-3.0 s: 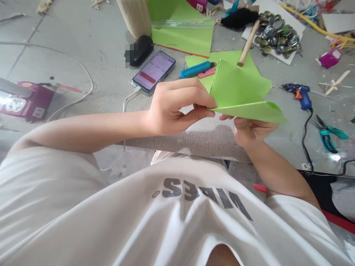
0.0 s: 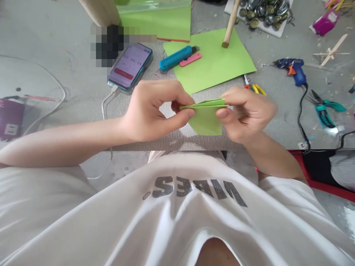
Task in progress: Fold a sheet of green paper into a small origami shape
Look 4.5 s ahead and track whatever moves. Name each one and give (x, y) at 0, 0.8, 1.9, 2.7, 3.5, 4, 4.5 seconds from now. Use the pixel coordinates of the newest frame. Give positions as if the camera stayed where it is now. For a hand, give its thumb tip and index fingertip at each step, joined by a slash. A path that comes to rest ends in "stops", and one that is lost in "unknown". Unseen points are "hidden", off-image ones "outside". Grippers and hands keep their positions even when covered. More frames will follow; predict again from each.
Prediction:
folded green origami paper: (205, 115) (199, 125) (199, 120) (198, 126) (192, 125) (189, 125) (188, 121)
left hand: (195, 114)/(192, 114) (193, 116)/(195, 117) (195, 119)/(190, 117) (199, 126)/(189, 124) (204, 118)/(187, 115) (201, 110)/(184, 111) (200, 107)/(178, 108)
right hand: (211, 116)/(214, 112) (211, 125)/(205, 121) (205, 129)/(209, 127) (198, 133)/(206, 128) (202, 128)/(216, 136) (200, 127)/(216, 136) (200, 123)/(213, 132)

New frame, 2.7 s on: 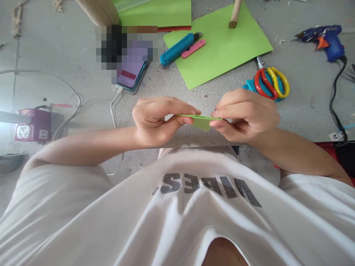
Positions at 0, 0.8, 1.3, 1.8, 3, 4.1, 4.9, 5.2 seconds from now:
folded green origami paper: (201, 121) (196, 121) (192, 120) (191, 116) (201, 95) (195, 104) (188, 107) (188, 109)
left hand: (202, 121)/(193, 119) (206, 113)/(190, 110) (202, 103)/(187, 106) (202, 100)/(181, 103) (192, 92)/(178, 102) (193, 92)/(176, 104) (191, 92)/(176, 102) (190, 83)/(177, 102)
right hand: (202, 128)/(209, 122) (207, 123)/(222, 130) (204, 122)/(222, 130) (204, 118)/(220, 126) (223, 82)/(228, 105) (196, 131)/(197, 118) (186, 105)/(208, 116) (189, 105)/(210, 115)

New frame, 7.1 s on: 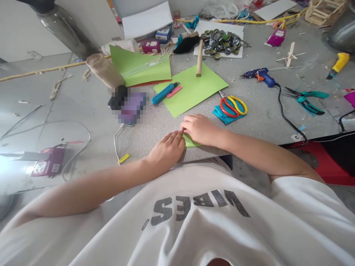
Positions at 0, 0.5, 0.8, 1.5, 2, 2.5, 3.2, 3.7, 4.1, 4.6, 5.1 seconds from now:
folded green origami paper: (189, 140) (181, 138) (183, 139) (187, 137) (188, 137) (187, 141) (184, 144) (183, 145) (186, 146) (181, 137) (181, 139)
small flat pink craft knife: (174, 92) (174, 92) (174, 92) (174, 92) (174, 92) (174, 93) (175, 141) (174, 139) (183, 126) (181, 146) (181, 143)
left hand: (176, 144)/(183, 140) (177, 146)/(177, 137) (178, 146)/(178, 143) (175, 146)/(179, 145) (175, 146)/(180, 143) (179, 150)/(180, 149) (180, 155)/(182, 151) (178, 153)/(181, 154) (180, 153)/(181, 155) (180, 156)/(178, 146) (182, 158)/(187, 156)
right hand: (184, 129)/(183, 133) (179, 142)/(175, 133) (183, 141)/(182, 130) (187, 142)/(191, 133) (195, 115)/(193, 119) (176, 93)/(177, 90) (181, 142)/(180, 145) (178, 139)/(183, 147) (189, 128)/(192, 134) (185, 147)/(188, 153) (188, 142)/(191, 150)

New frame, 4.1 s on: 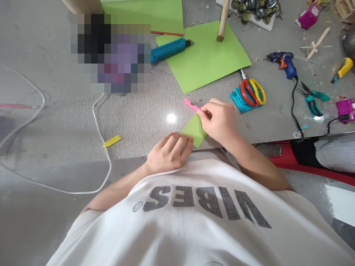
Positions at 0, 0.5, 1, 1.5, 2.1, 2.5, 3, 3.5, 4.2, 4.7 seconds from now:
folded green origami paper: (193, 131) (190, 120) (187, 122) (187, 124) (187, 122) (186, 123) (187, 121) (187, 125) (190, 130) (189, 129)
small flat pink craft knife: (194, 107) (191, 131) (190, 127) (196, 109) (192, 112) (186, 110) (196, 82) (183, 115) (191, 143) (193, 148)
left hand: (189, 139)/(188, 141) (191, 143)/(187, 131) (189, 144)/(195, 143) (190, 143)/(193, 144) (188, 143)/(197, 142) (192, 141)/(192, 143) (190, 145)/(194, 142) (193, 155)/(199, 149) (193, 160)/(189, 114) (183, 131)/(190, 116)
right hand: (200, 110)/(203, 118) (197, 133)/(197, 140) (198, 127)/(199, 136) (203, 112)/(204, 118) (200, 113)/(201, 121) (195, 112)/(193, 117) (201, 84)/(200, 90) (192, 114)/(191, 120) (202, 139)/(201, 147) (205, 145)/(202, 153)

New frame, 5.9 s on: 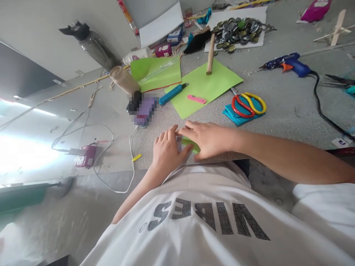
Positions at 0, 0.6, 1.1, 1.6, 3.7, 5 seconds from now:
folded green origami paper: (190, 144) (190, 140) (191, 138) (193, 126) (190, 135) (189, 130)
left hand: (189, 143)/(177, 127) (176, 137)/(175, 136) (178, 127)/(184, 125) (180, 119)/(180, 112) (182, 139)/(185, 123) (179, 129)/(170, 127)
right hand: (197, 156)/(178, 136) (197, 141)/(185, 139) (198, 141)/(180, 143) (192, 121)/(194, 125) (172, 124)/(178, 125) (188, 144)/(188, 135)

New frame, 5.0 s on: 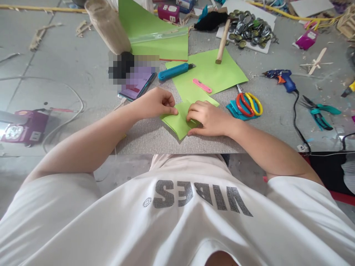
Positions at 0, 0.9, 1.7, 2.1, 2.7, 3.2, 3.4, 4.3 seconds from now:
folded green origami paper: (185, 118) (191, 113) stops
right hand: (185, 133)/(186, 124) (191, 130)/(191, 123) (188, 130)/(191, 123) (187, 131)/(189, 122) (186, 130)/(187, 116) (183, 131)/(184, 104) (183, 129)/(187, 90) (181, 131)/(183, 90)

